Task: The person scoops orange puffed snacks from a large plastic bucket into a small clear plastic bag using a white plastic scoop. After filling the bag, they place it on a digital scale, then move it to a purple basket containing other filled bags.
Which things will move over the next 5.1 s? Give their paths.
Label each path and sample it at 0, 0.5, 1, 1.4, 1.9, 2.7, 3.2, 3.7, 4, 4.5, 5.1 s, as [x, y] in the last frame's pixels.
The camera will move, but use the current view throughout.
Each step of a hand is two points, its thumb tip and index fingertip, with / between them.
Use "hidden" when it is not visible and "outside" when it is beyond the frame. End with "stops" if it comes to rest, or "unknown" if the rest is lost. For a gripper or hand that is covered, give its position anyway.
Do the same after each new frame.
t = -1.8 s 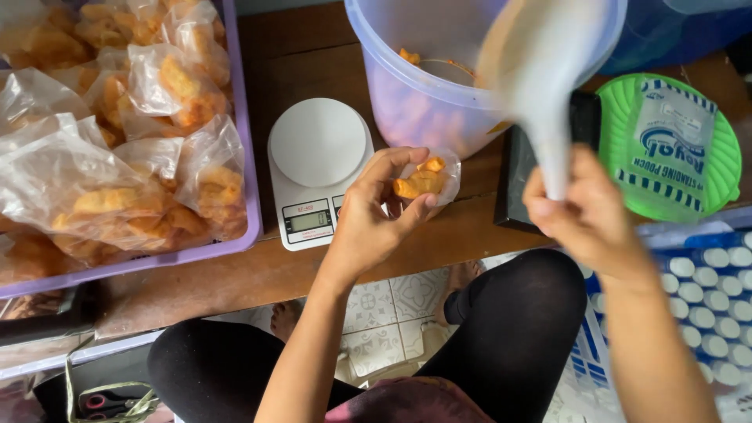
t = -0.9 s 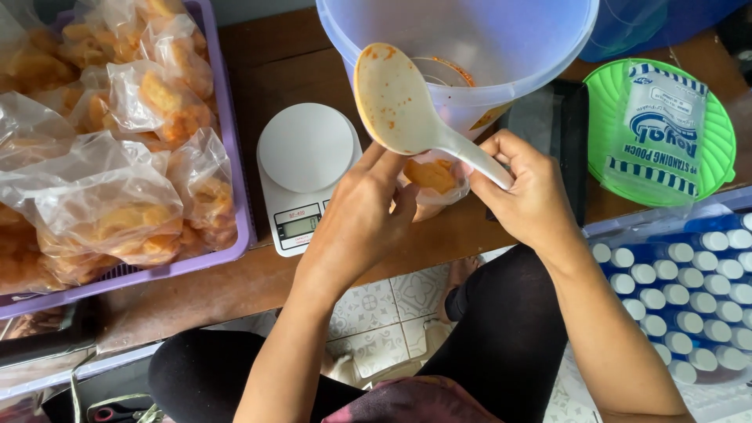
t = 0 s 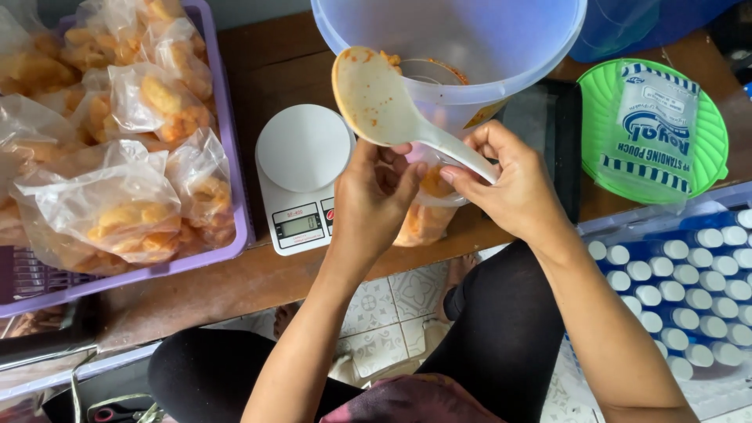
white plastic scoop: [402, 115] [407, 116] [381, 172] [370, 143] [408, 119] [446, 41] [431, 71] [417, 96] stops
clear bag of orange snacks: [428, 200] [427, 189] [420, 197] [427, 199] [437, 216] [405, 222] [382, 218] [372, 229] [379, 260] [357, 240] [334, 248]
left hand: [419, 170]/[403, 151] [440, 213]/[400, 145] [444, 202]/[421, 166] [449, 208]/[422, 179] [440, 257]/[423, 206] [415, 259]/[396, 223] [394, 249]/[380, 221] [378, 261]/[367, 225] [388, 295]/[384, 252] [362, 284]/[351, 246] [354, 277]/[332, 264]
right hand: [446, 172]/[461, 153] [456, 169]/[457, 158] [455, 203]/[444, 166] [452, 161]/[446, 145] [473, 168]/[460, 139] [495, 40]/[507, 32] [447, 46]/[447, 47] [441, 107]/[423, 124] [382, 216]/[352, 229] [373, 173]/[351, 125] [354, 190]/[357, 165]

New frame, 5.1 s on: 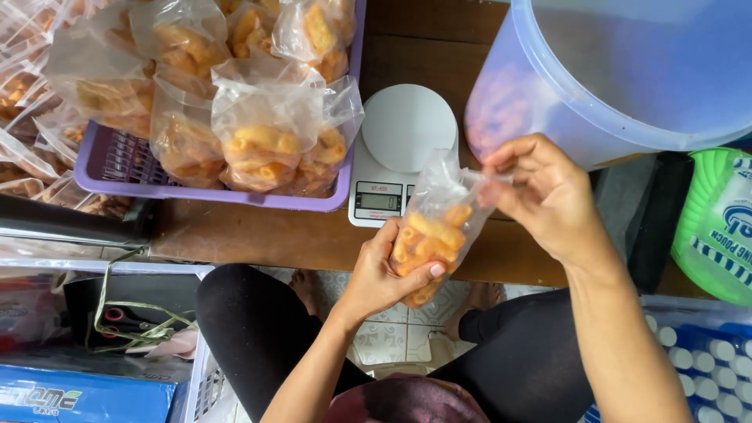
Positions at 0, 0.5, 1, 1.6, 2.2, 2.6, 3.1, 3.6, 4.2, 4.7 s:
clear bag of orange snacks: [435, 233] [434, 237] [426, 226] [437, 242] [458, 203] [424, 138] [415, 131] [417, 134] [435, 120] [273, 67]
left hand: [440, 267]/[415, 247] [442, 266]/[415, 217] [432, 235]/[421, 224] [402, 180]/[381, 136] [466, 212]/[455, 147] [420, 96]/[412, 88] [403, 92]/[391, 90] [409, 86]/[377, 75] [453, 102]/[410, 63] [218, 89]/outside
right hand: [490, 185]/[497, 161] [462, 182]/[451, 181] [456, 184]/[450, 175] [473, 203]/[467, 156] [474, 198]/[472, 133] [427, 94]/[437, 99] [412, 81]/[441, 69] [419, 82]/[447, 71] [441, 78]/[447, 83] [216, 94]/[184, 4]

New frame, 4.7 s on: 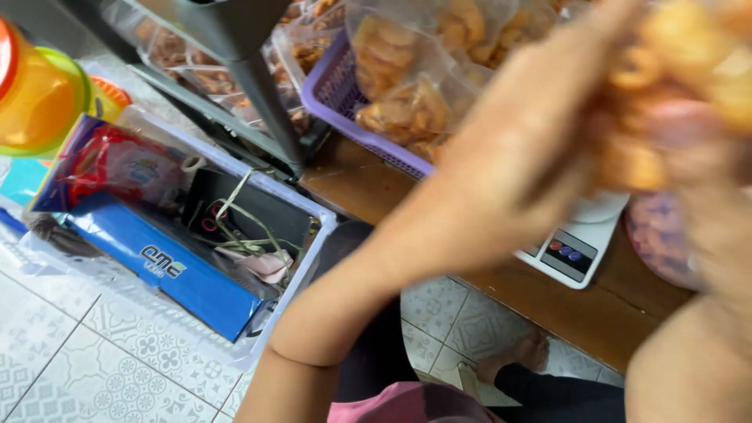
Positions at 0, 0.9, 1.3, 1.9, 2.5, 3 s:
clear bag of orange snacks: [670, 100] [372, 55] [376, 55] [357, 69] [357, 69] hidden
left hand: [583, 93]/outside [339, 74]/[338, 18] [342, 75]/[339, 17] [370, 159]/[349, 116] [637, 327]/[671, 330] [717, 388]/[740, 393]
right hand: [661, 113]/[674, 18] [364, 79]/[377, 39] [373, 91]/[387, 67] [431, 185]/[450, 128] [694, 350]/[713, 324] outside

